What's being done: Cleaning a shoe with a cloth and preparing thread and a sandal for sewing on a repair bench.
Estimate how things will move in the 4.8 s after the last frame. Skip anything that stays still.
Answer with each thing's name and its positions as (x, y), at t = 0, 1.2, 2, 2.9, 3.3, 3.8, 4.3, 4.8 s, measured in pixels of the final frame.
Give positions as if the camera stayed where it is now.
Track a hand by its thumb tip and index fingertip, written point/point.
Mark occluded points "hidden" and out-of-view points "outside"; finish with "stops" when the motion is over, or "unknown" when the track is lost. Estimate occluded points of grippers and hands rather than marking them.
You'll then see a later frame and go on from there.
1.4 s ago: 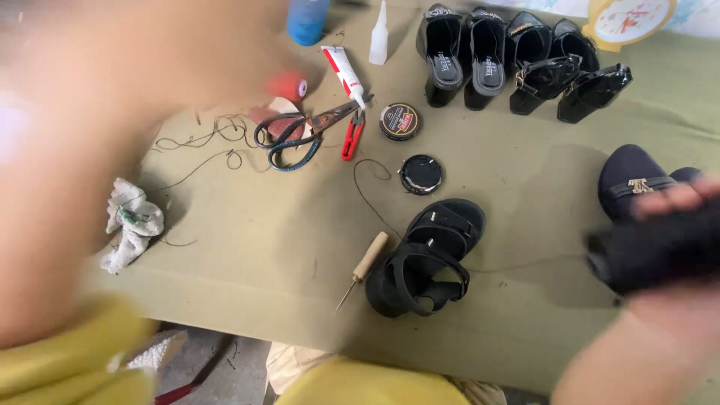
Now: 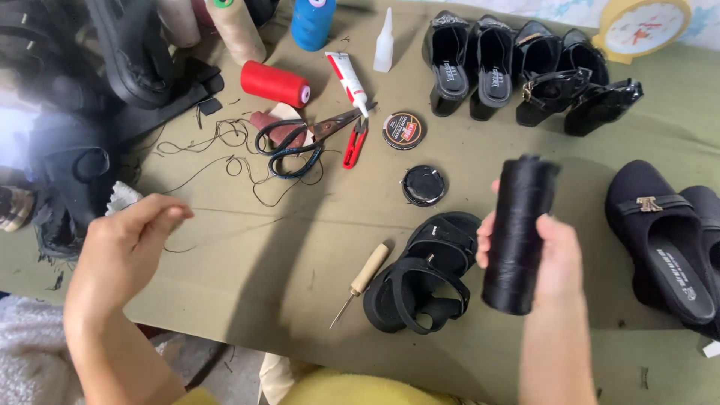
black thread spool: (519, 236) (525, 259) (516, 254) (518, 249) (515, 256) (514, 257) (515, 257) (521, 256)
printed shoe polish lid: (403, 129) (421, 123) (450, 180) (450, 167) (438, 180) (399, 183) (425, 166) (552, 165)
black shoe polish tin base: (423, 186) (423, 186) hidden hidden hidden (401, 187) (423, 175) (548, 171)
left hand: (175, 214)/(185, 218) (420, 145)/(420, 111) (442, 204)/(458, 166) (458, 185)/(457, 156) (450, 175)/(439, 174) (393, 135)/(404, 167) (428, 152)/(424, 155) (515, 174)/(505, 140)
right hand: (536, 221)/(494, 187) (552, 264)/(505, 210) (543, 250)/(497, 207) (540, 241)/(498, 207) (543, 252)/(497, 208) (541, 253)/(496, 208) (540, 253)/(495, 208) (550, 254)/(505, 208)

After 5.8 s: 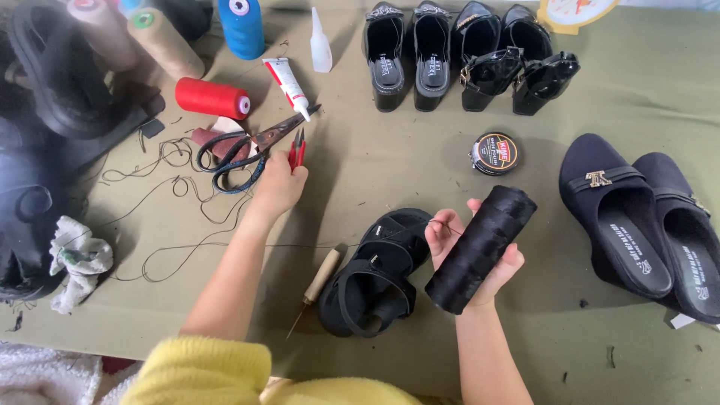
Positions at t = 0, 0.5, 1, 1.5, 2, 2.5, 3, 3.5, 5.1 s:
black thread spool: (480, 250) (469, 257) (466, 262) (458, 260) (463, 259) (401, 262) (388, 143) outside (207, 29)
red thread snips: (297, 152) (403, 268) (416, 260) (421, 250) (405, 260) (283, 241) stops
long strand of black thread: (199, 244) (200, 242) (206, 236) (203, 236) (203, 236) (170, 237) (168, 239) (151, 227) (138, 259)
left hand: (300, 174)/(292, 167) (411, 273)/(381, 293) (422, 261)/(409, 286) (418, 254)/(416, 279) (407, 263)/(395, 286) (324, 263)/(326, 202) (282, 204)/(299, 210) (286, 212)/(304, 218) outside/(14, 237)
right hand: (515, 248)/(472, 201) (495, 262)/(459, 218) (488, 283)/(454, 232) (481, 283)/(445, 234) (486, 279)/(451, 228) (443, 267)/(398, 227) (389, 134)/(398, 129) outside (242, 264)/(227, 261)

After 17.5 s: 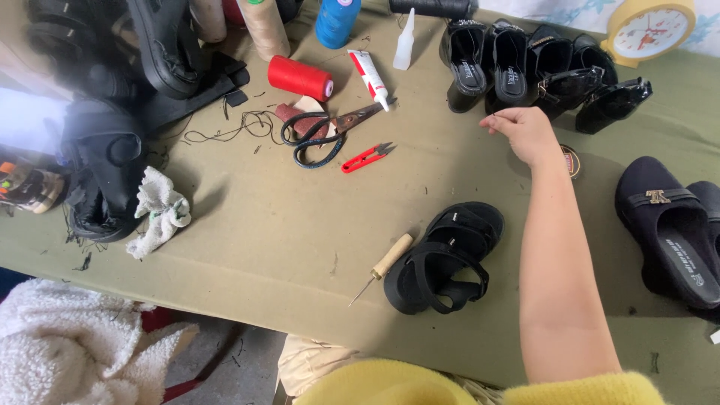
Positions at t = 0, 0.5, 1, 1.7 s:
long strand of black thread: hidden (426, 133) (247, 256) (247, 256)
right hand: (491, 121)/(482, 124) (452, 131)/(447, 133) (501, 177)/(495, 162) (505, 219)/(502, 206)

